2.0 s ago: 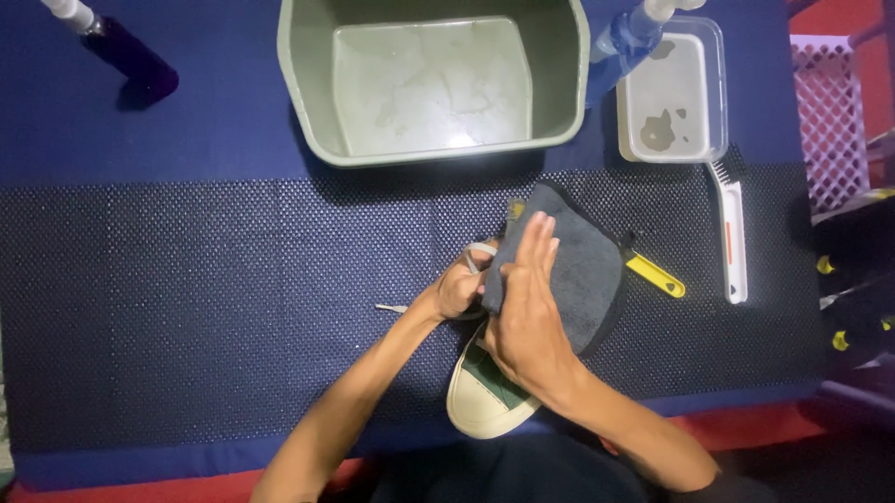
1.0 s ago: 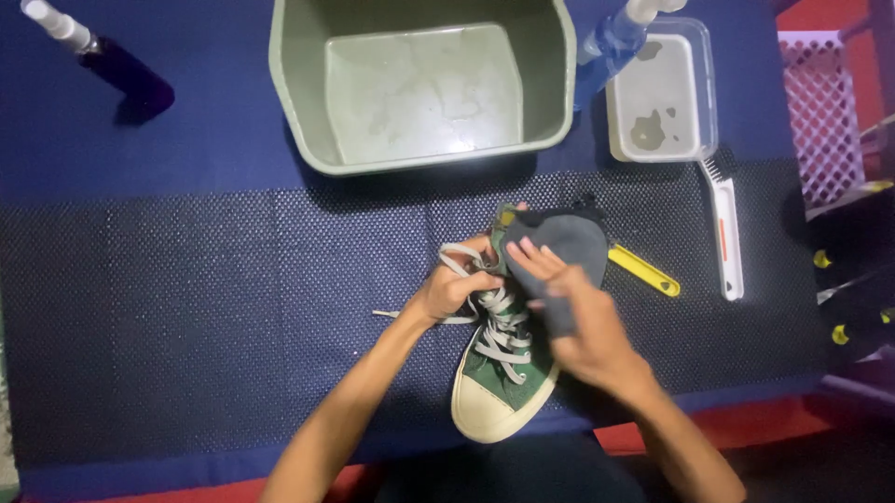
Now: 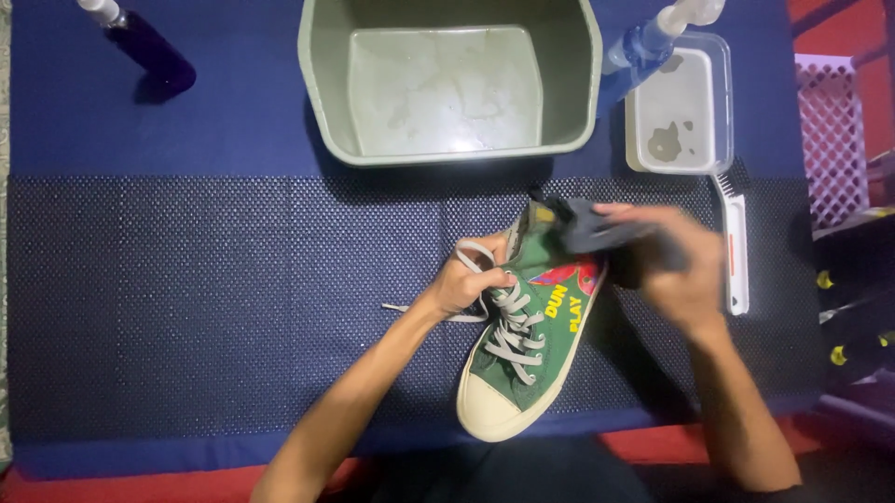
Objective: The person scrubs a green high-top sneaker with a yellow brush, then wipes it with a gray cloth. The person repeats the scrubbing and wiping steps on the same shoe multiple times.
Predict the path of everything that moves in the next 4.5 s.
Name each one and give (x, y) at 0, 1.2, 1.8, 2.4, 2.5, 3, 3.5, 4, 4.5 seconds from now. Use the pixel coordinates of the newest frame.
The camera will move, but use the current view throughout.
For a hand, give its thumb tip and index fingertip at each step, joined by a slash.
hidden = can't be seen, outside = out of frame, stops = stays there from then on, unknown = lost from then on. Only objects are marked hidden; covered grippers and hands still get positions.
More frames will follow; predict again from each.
gray cloth with yellow underside: (604, 235) (586, 240) (591, 244) (573, 245) (608, 215) (588, 246) (597, 237) (600, 248) (627, 204)
left hand: (516, 279)/(489, 276) (522, 280)/(508, 278) (526, 273)/(509, 271) (525, 273)/(514, 273) (527, 271)/(516, 269) (518, 275)/(509, 276) (520, 268)/(509, 271) (527, 295)/(516, 285) (523, 285)/(514, 278)
right hand: (635, 230)/(620, 219) (521, 272)/(514, 265) (575, 249)/(565, 230) (556, 246)/(554, 237) (573, 236)/(570, 221) (521, 285)/(512, 280) (586, 239)/(583, 225) (532, 290)/(524, 284) (585, 242)/(580, 227)

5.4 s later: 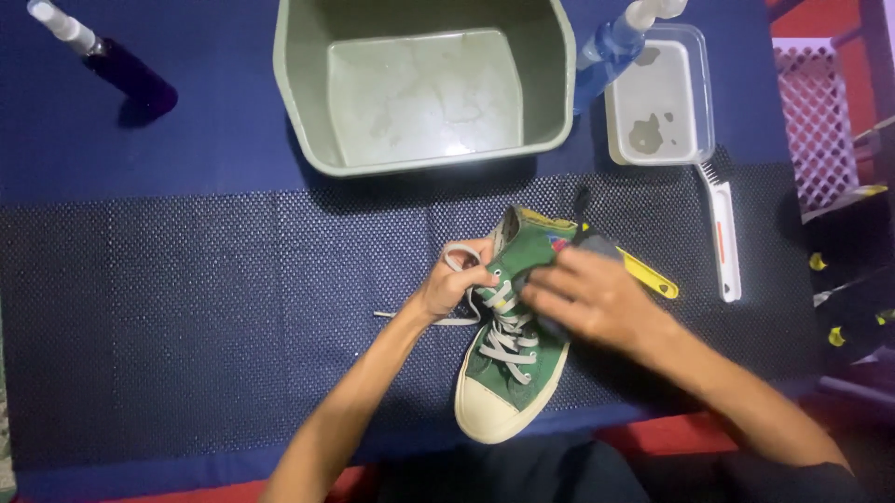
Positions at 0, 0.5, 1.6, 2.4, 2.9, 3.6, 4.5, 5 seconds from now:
green high-top sneaker: (516, 328) (523, 323) (521, 328) (538, 331) (536, 331) (516, 301) (510, 311) (508, 307)
gray cloth with yellow underside: (580, 265) (603, 212) (368, 272) stops
yellow brush: (633, 265) hidden hidden (685, 204) (697, 140) (810, 99) (547, 234) (542, 220)
left hand: (504, 279)/(488, 277) (500, 276)/(486, 273) (500, 280)/(487, 278) (526, 286)/(508, 288) (522, 283)/(508, 286) (469, 240)/(479, 228) stops
right hand: (527, 294)/(525, 291) (576, 227)/(575, 218) (502, 207)/(493, 155) (702, 226)/(696, 206) (678, 141)/(694, 125) (800, 93)/(819, 76) (524, 258)/(511, 245) (523, 236)/(490, 244)

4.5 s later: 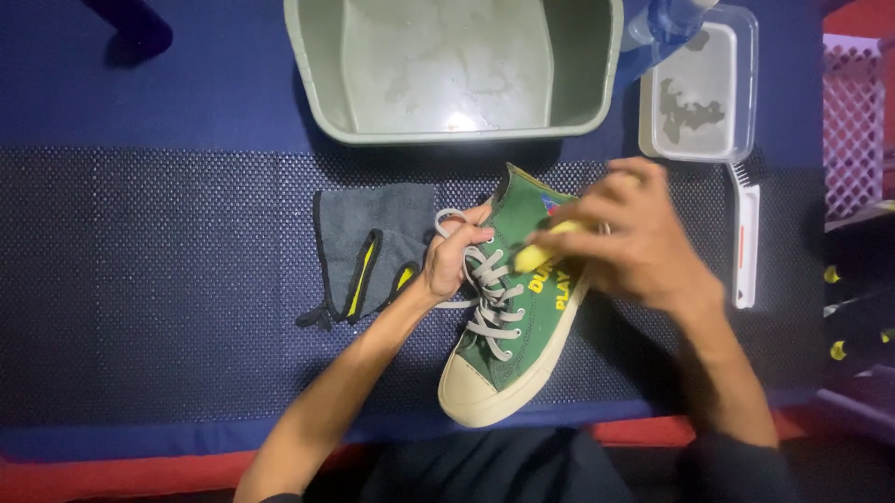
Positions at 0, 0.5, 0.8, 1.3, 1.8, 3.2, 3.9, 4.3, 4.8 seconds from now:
yellow brush: (573, 228) (569, 212) (604, 205) (579, 232) (591, 229) (616, 241) (612, 239) (595, 239) (585, 234)
left hand: (484, 230)/(490, 208) (486, 231)/(492, 211) (491, 232)/(520, 213) (489, 232)/(517, 217) (494, 235)/(523, 221) (491, 232)/(506, 212) (492, 234)/(513, 215) (495, 231)/(514, 218) (489, 229)/(496, 210)
right hand: (543, 249)/(532, 235) (544, 226)/(510, 233) (563, 241)/(548, 221) (551, 270)/(531, 265) (569, 267)/(529, 252) (600, 268)/(565, 272) (589, 269)/(571, 269) (582, 278)/(559, 272) (551, 271)/(534, 263)

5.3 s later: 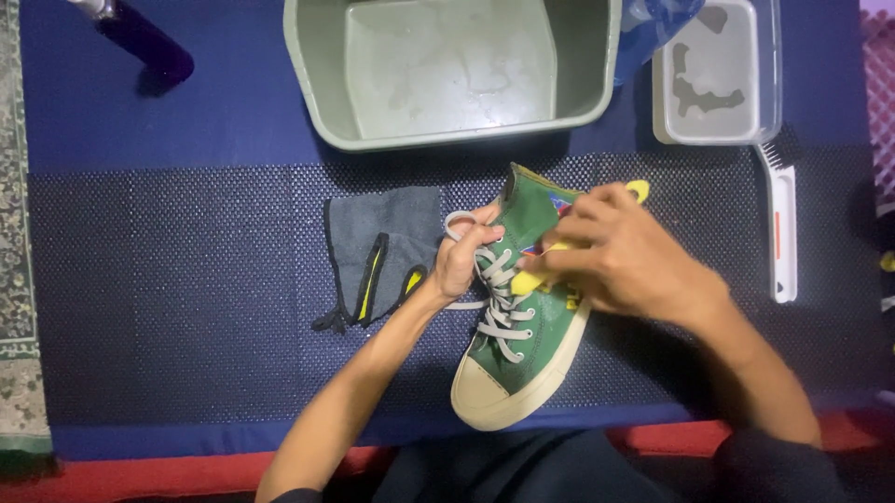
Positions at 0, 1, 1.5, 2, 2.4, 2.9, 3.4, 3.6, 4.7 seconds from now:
yellow brush: (578, 239) (663, 202) (652, 232) (657, 234) (628, 259) (626, 272) (639, 258) (645, 241) (657, 158)
left hand: (500, 229)/(522, 209) (498, 226)/(506, 206) (505, 231)/(529, 204) (507, 226)/(531, 206) (510, 221)/(539, 198) (502, 231)/(512, 206) (506, 228)/(534, 208) (504, 228)/(529, 210) (513, 227)/(498, 245)
right hand: (550, 284)/(526, 268) (641, 235)/(611, 237) (645, 262)/(615, 277) (644, 262)/(603, 264) (609, 294)/(574, 292) (604, 308)/(571, 304) (624, 278)/(585, 284) (631, 259)/(588, 264) (623, 190)/(616, 184)

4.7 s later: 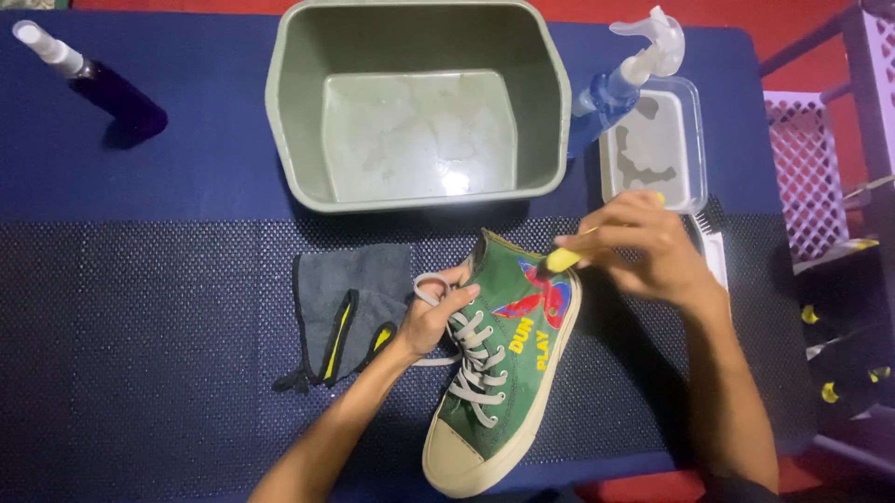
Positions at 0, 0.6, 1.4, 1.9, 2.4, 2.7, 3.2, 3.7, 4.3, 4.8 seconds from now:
yellow brush: (604, 232) (716, 176) (702, 176) (717, 187) (713, 195) (613, 265) (569, 274) (556, 298) (584, 275) (579, 293)
left hand: (478, 289)/(464, 306) (475, 280)/(447, 302) (476, 281)/(449, 304) (472, 283)/(449, 308) (477, 281)/(453, 306) (476, 278)/(456, 305) stops
right hand: (576, 259)/(570, 253) (668, 182)/(669, 160) (684, 177)/(690, 158) (717, 186)/(719, 166) (701, 196)/(702, 177) (604, 283)/(572, 280) (531, 301)/(506, 290) (541, 316)/(510, 299) (552, 307)/(518, 300) (569, 316)/(533, 308)

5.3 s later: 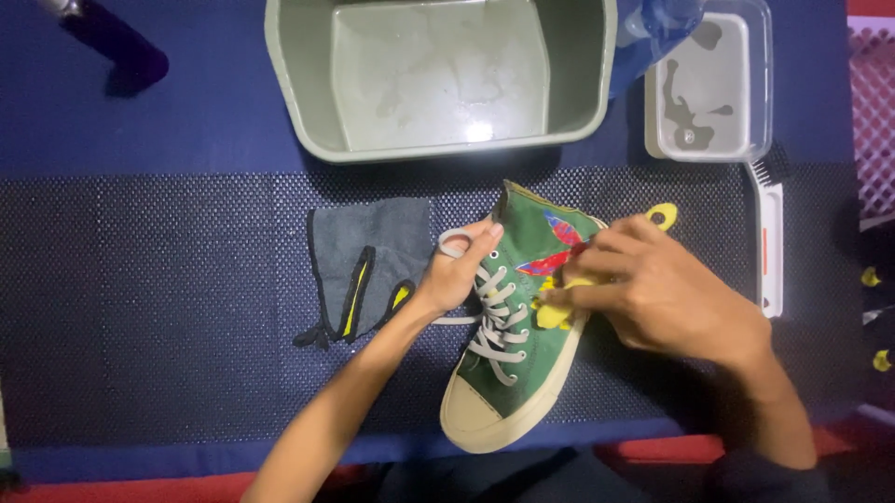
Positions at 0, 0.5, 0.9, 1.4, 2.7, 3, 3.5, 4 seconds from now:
yellow brush: (606, 267) (598, 269) (579, 297) (600, 269) (678, 214) (675, 186) (645, 199) (634, 207)
left hand: (494, 232)/(505, 233) (495, 232)/(509, 245) (494, 230)/(497, 231) (496, 233)/(507, 226) (495, 230)/(478, 259) (491, 227)/(483, 256) (494, 229)/(496, 255) (507, 241)/(493, 253)
right hand: (607, 293)/(567, 290) (576, 311)/(539, 306) (572, 312)/(536, 317) (581, 302)/(541, 297) (643, 259)/(605, 252) (638, 224)/(599, 222) (622, 219)/(583, 207) (618, 229)/(574, 216)

